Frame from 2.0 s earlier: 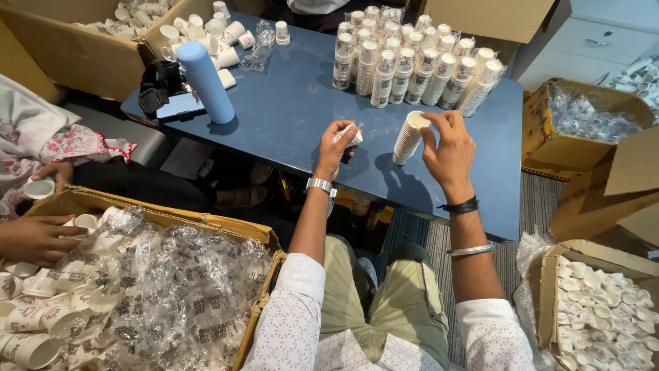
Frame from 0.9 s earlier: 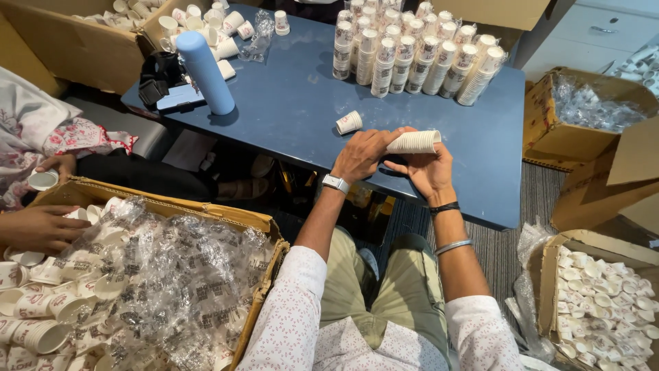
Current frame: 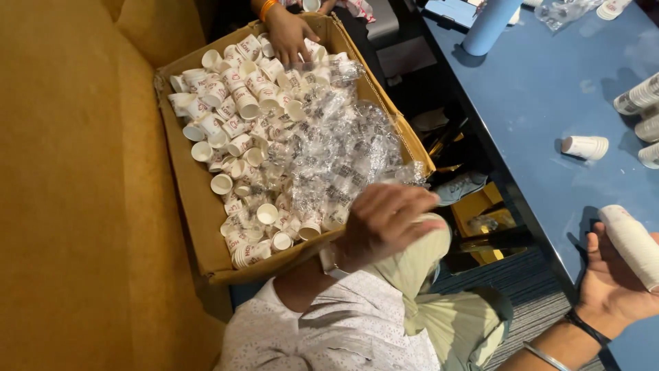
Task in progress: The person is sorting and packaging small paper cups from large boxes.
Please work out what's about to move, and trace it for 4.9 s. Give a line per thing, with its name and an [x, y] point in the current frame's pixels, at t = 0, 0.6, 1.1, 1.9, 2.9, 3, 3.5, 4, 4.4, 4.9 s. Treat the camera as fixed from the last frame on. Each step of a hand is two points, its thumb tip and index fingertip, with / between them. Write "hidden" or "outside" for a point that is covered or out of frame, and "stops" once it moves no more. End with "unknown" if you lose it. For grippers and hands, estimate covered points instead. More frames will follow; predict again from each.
tall stack of paper cups: [632, 245] [646, 257] outside outside [628, 312] [625, 313] [623, 306] [632, 298] [641, 277] [638, 279]
clear plastic sleeve: hidden [418, 197] [621, 200] [640, 230] [634, 230] [617, 221] [632, 234] outside [645, 267] [638, 279]
left hand: [439, 231]/[432, 204] [400, 188]/[401, 183] [584, 232]/[592, 223] [632, 247]/[630, 241] [624, 267]/[637, 258] [621, 272]/[622, 265] [638, 285]/[653, 280] [635, 303]/[654, 301] [612, 334]/[634, 339] [616, 307]/outside
right hand: outside/[639, 247] outside/[654, 247] outside outside [634, 337]/[645, 304] [628, 333]/[645, 304] [631, 329]/[640, 301] [623, 312]/[645, 295] [623, 305]/[630, 297] [636, 299]/[641, 295]

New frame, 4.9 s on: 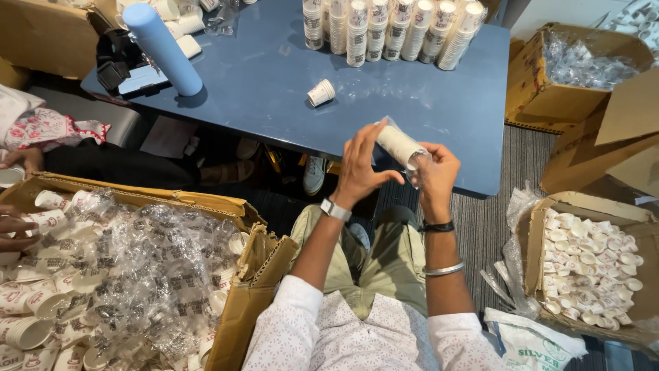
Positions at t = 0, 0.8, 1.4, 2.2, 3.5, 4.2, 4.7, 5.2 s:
tall stack of paper cups: [402, 146] [380, 120] [382, 122] [409, 113] [403, 56] [396, 45] stops
short stack of paper cups: [320, 93] [320, 93] [320, 93] [320, 93] [320, 93] [331, 93] [346, 110] [342, 111]
clear plastic sleeve: [402, 146] [382, 116] [382, 122] [412, 110] [403, 56] [396, 45] stops
left hand: [405, 178]/[382, 121] [391, 141]/[375, 114] [379, 137]/[384, 107] [381, 135]/[383, 124] [442, 272]/[475, 269] [341, 101]/[326, 77] [354, 120]/[346, 98] [356, 115]/[346, 98]
right hand: [418, 153]/[418, 147] [375, 133]/[390, 112] [380, 125]/[392, 122] [391, 130]/[408, 115] [387, 78]/[408, 69] [384, 78]/[408, 56] [354, 110]/[353, 112] [387, 131]/[386, 124]

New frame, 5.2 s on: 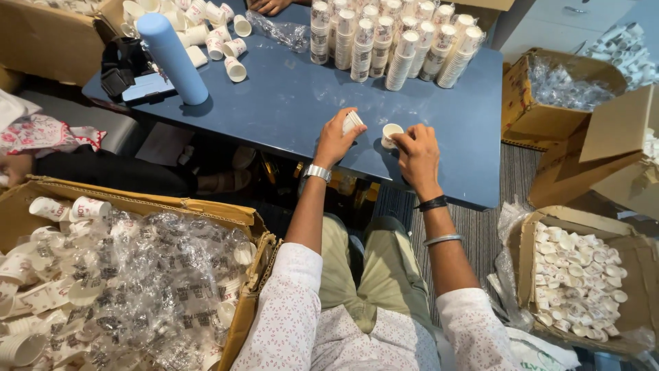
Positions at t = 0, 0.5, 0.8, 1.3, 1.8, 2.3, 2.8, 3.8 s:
white paper cup: hidden hidden [376, 118] [391, 137] hidden hidden hidden hidden
white paper cup: hidden hidden hidden hidden [366, 124] [393, 134] [396, 134] hidden
white paper cup: hidden hidden hidden hidden hidden hidden [355, 129] [391, 137]
left hand: [366, 126]/[355, 110] [358, 123]/[362, 114] [360, 126]/[365, 123] [361, 127]/[362, 111] [364, 130]/[369, 114] [359, 124]/[359, 107] [357, 129]/[366, 116] [342, 115]/[358, 113]
right hand: [398, 142]/[397, 135] [369, 133]/[367, 124] [386, 125]/[386, 121] [403, 145]/[397, 139] [373, 134]/[373, 131] [409, 143]/[403, 137] [363, 137]/[365, 133] [374, 156]/[388, 122]

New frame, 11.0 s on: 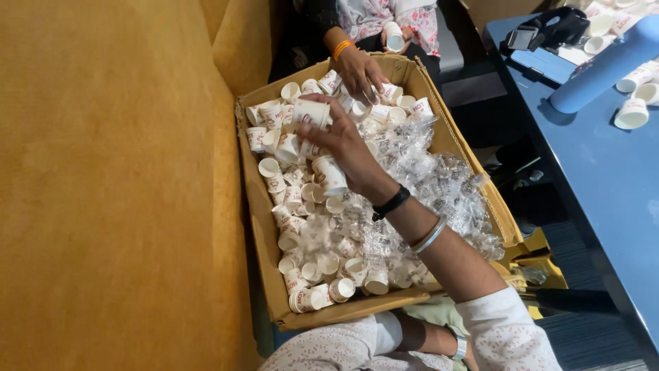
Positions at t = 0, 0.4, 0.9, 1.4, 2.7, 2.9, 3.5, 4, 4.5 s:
handful of printed paper cups: [314, 139] [456, 128] outside outside outside outside outside outside outside
left hand: outside [515, 370]/[528, 363] [568, 302]/[573, 303] outside outside outside outside outside outside
right hand: [301, 134]/[299, 104] [469, 105]/[465, 68] outside outside outside outside outside outside outside

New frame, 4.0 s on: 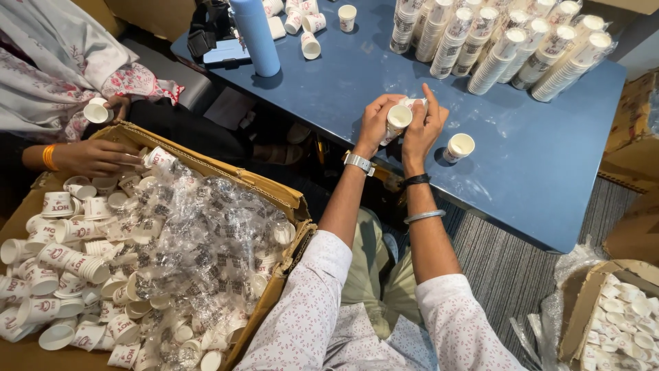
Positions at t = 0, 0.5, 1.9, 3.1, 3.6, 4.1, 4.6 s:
handful of printed paper cups: [402, 116] [389, 113] [384, 114] [389, 117] stops
white paper cup: hidden [390, 109] [422, 101] [456, 132] stops
white paper cup: hidden hidden [386, 128] [389, 131] [389, 134] [394, 128] [480, 114]
left hand: [394, 100]/[405, 99] [384, 92]/[392, 92] [394, 96]/[387, 92] [401, 100]/[396, 98] stops
right hand: [421, 102]/[424, 86] [397, 112]/[403, 99] [423, 112]/[427, 108] [456, 143]/[458, 137] [394, 140]/[395, 135] [401, 138]/[401, 130] [480, 128]/[483, 121]

